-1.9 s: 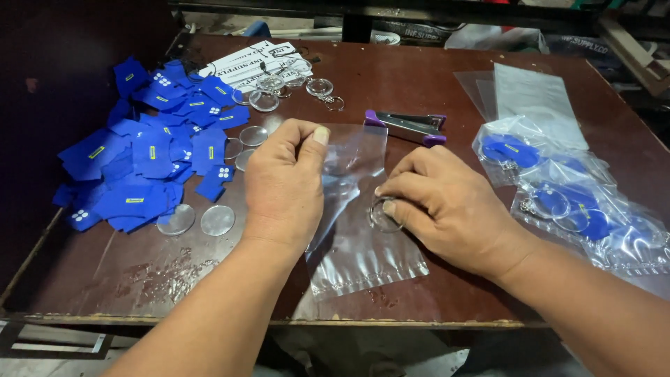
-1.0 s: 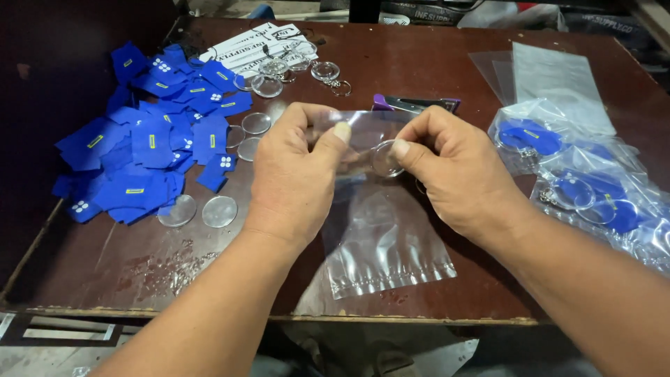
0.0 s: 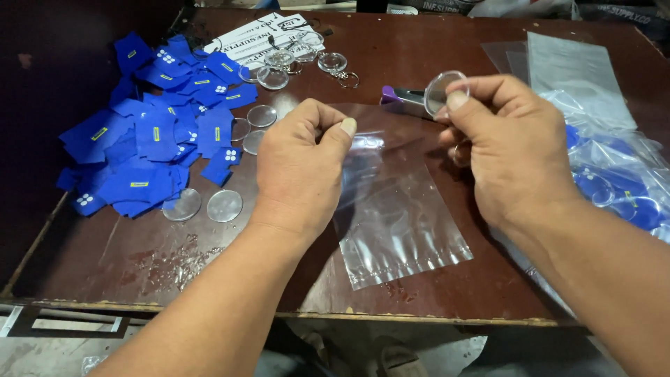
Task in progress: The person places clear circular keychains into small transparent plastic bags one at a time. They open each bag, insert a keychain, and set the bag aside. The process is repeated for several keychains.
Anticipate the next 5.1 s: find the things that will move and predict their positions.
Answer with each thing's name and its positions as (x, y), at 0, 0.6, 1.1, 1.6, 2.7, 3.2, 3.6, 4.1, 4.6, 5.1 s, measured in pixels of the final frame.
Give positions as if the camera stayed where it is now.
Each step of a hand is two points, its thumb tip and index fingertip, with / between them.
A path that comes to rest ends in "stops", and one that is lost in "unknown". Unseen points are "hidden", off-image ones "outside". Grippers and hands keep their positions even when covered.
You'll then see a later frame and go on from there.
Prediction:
transparent plastic bag: (392, 199) (383, 199) (382, 198) (379, 204) (380, 212) (376, 212) (374, 212) (383, 207) stops
clear round keychain with metal ring: (447, 96) (389, 112) (407, 117) (402, 132) (391, 156) (404, 129) (409, 109) (407, 121) (387, 141) (389, 139)
left hand: (346, 127)/(347, 141) (353, 132)/(351, 141) (355, 130)/(353, 140) (358, 139)/(357, 147) (357, 134)/(361, 150) (355, 135)/(361, 146) (362, 141)/(362, 147) (362, 137)/(360, 145) (359, 136)/(362, 146) (357, 130)/(361, 143)
right hand: (449, 96)/(449, 91) (395, 109)/(395, 108) (409, 111)/(407, 116) (407, 124)/(408, 129) (391, 147)/(388, 154) (405, 122)/(402, 130) (413, 101)/(412, 106) (408, 114)/(408, 117) (392, 133)/(380, 129) (403, 131)/(403, 132)

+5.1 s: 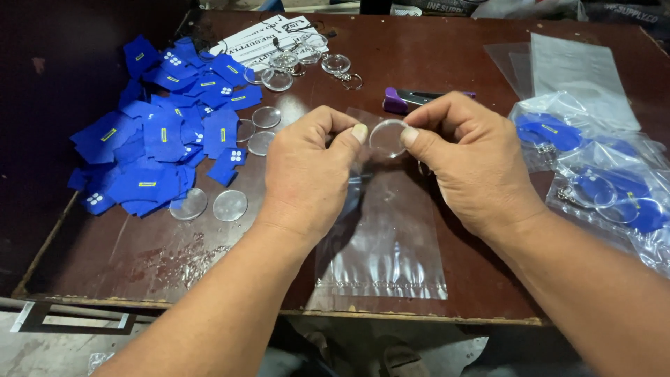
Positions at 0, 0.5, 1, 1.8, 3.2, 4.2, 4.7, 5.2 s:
transparent plastic bag: (381, 206) (373, 199) (365, 191) (365, 193) (363, 208) (366, 203) (381, 168) (373, 139)
clear round keychain with metal ring: (390, 140) (390, 141) (375, 138) (379, 159) (380, 141) (389, 139) (392, 138) (393, 168)
left hand: (359, 131)/(363, 144) (344, 118)/(351, 132) (321, 108)/(326, 122) (332, 111)/(340, 130) (354, 134)/(349, 144) (355, 128)/(348, 133) (363, 104)/(370, 116) (363, 54)/(376, 64)
right hand: (405, 133)/(404, 133) (421, 114)/(412, 88) (436, 97)/(417, 87) (393, 134)/(393, 144) (388, 158)/(380, 152) (409, 129)/(401, 124) (404, 86)/(384, 74) (494, 56)/(489, 32)

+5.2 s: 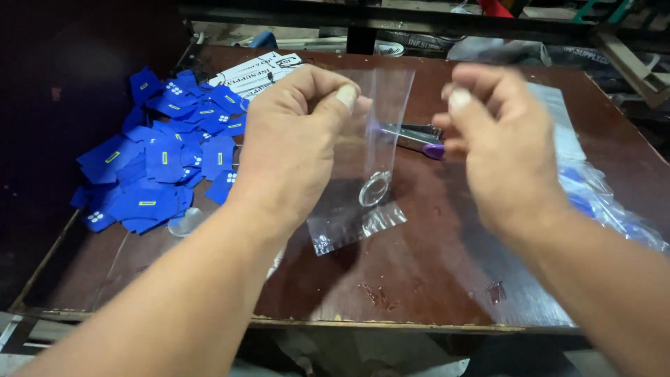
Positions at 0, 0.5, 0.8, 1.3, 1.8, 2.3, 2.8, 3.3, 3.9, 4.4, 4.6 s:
transparent plastic bag: (358, 162) (363, 145) (371, 156) (318, 154) (321, 170) (362, 190) (371, 223) (375, 216) stops
clear round keychain with metal ring: (375, 187) (395, 197) (404, 207) (367, 194) (357, 207) (379, 243) (385, 261) (385, 249) stops
left hand: (350, 93)/(361, 102) (343, 71)/(349, 75) (317, 99)/(336, 128) (295, 141)/(320, 139) (291, 146)/(320, 146) (345, 151)/(347, 158) (345, 175)/(349, 183) (343, 172)/(345, 164) (232, 204)/(215, 205) (234, 200)/(223, 195) (237, 195)/(221, 201)
right hand: (457, 97)/(453, 77) (392, 173)/(396, 121) (398, 166)/(401, 171) (446, 157)/(429, 142) (454, 155)/(435, 130) (393, 193)/(391, 164) (378, 178)/(375, 161) (389, 153)/(384, 163) (395, 158)/(387, 169) stops

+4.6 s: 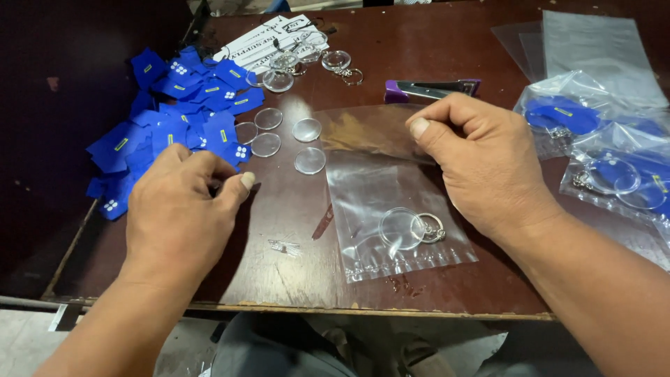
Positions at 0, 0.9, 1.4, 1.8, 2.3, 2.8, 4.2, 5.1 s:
transparent plastic bag: (389, 192) (392, 193) (390, 192) (392, 192) (392, 193) (400, 182) (413, 207) (400, 197)
clear round keychain with metal ring: (408, 228) (408, 228) (408, 229) (409, 229) (408, 230) (407, 230) (420, 242) (410, 235)
clear round plastic disc: hidden hidden hidden hidden (284, 143) (332, 130) (387, 149) (448, 104)
left hand: (247, 178)/(231, 185) (256, 191)/(234, 185) (262, 192)/(223, 190) (257, 176)/(223, 190) (289, 144)/(298, 132) (361, 142)/(342, 117) (383, 150)/(384, 147) (357, 131)/(357, 139)
right hand: (417, 126)/(407, 140) (418, 128)/(407, 140) (418, 127)/(407, 137) (418, 128)/(407, 141) (416, 127)/(408, 140) (439, 108)/(424, 123) (395, 143)/(385, 124) (452, 104)/(452, 86)

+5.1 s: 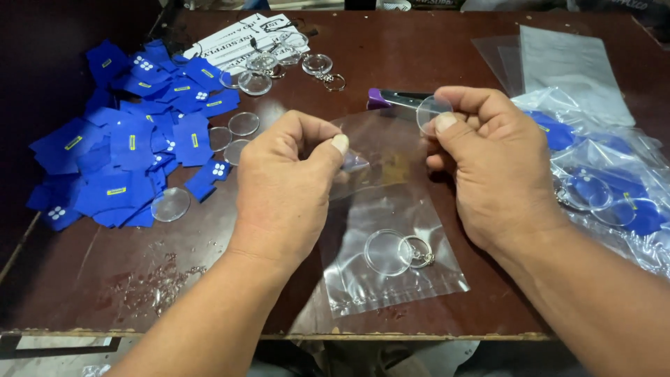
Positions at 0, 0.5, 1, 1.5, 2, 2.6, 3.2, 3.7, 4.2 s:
transparent plastic bag: (384, 213) (386, 222) (387, 219) (384, 205) (382, 205) (386, 193) (384, 194) stops
clear round plastic disc: (434, 116) (456, 110) (389, 133) (420, 75) (398, 113) (405, 72) (394, 104) (402, 74) (396, 90)
left hand: (340, 142)/(341, 151) (343, 137)/(336, 158) (350, 147)/(353, 154) (347, 153)/(346, 166) (346, 150)/(349, 160) (345, 147)/(346, 156) (346, 146)/(351, 140) (340, 145)/(345, 157) (338, 145)/(347, 154)
right hand: (438, 116)/(437, 98) (462, 106)/(465, 110) (395, 127)/(393, 121) (429, 66)/(429, 70) (402, 107)/(402, 104) (411, 64)/(410, 63) (394, 98)/(398, 94) (408, 66)/(407, 65) (401, 83)/(400, 81)

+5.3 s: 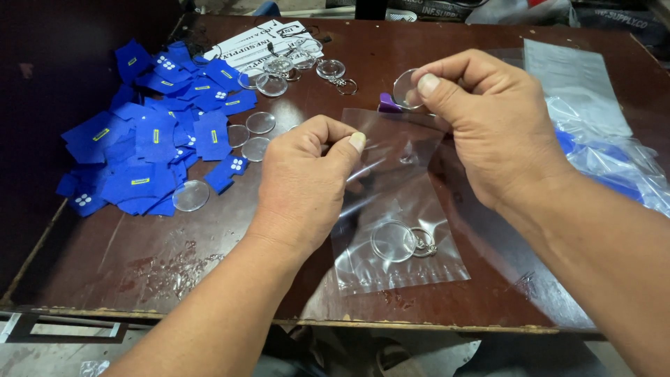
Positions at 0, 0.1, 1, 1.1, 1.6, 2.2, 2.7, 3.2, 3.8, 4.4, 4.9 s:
transparent plastic bag: (396, 201) (395, 201) (395, 202) (395, 202) (393, 210) (391, 220) (392, 215) (393, 216) (393, 224) stops
clear round keychain with metal ring: (400, 242) (400, 242) (401, 242) (400, 243) (399, 246) (397, 255) (395, 256) (397, 259) (397, 263) stops
clear round plastic disc: (411, 89) (407, 99) (408, 102) (404, 105) (398, 131) (391, 154) (428, 112) (408, 130) (409, 131) (409, 132) (398, 146)
left hand: (358, 142)/(362, 157) (359, 140)/(362, 155) (356, 140)/(363, 155) (358, 142)/(364, 155) (359, 141)/(364, 157) (356, 149)/(366, 152) (357, 154)/(363, 152) stops
right hand: (416, 82)/(416, 79) (410, 92)/(409, 88) (412, 96)/(411, 90) (407, 100)/(409, 94) (406, 123)/(400, 126) (390, 152)/(385, 152) (428, 123)/(437, 114) (409, 131)/(413, 133) (414, 130)/(414, 131) (413, 128)/(413, 128) (405, 138)/(401, 145)

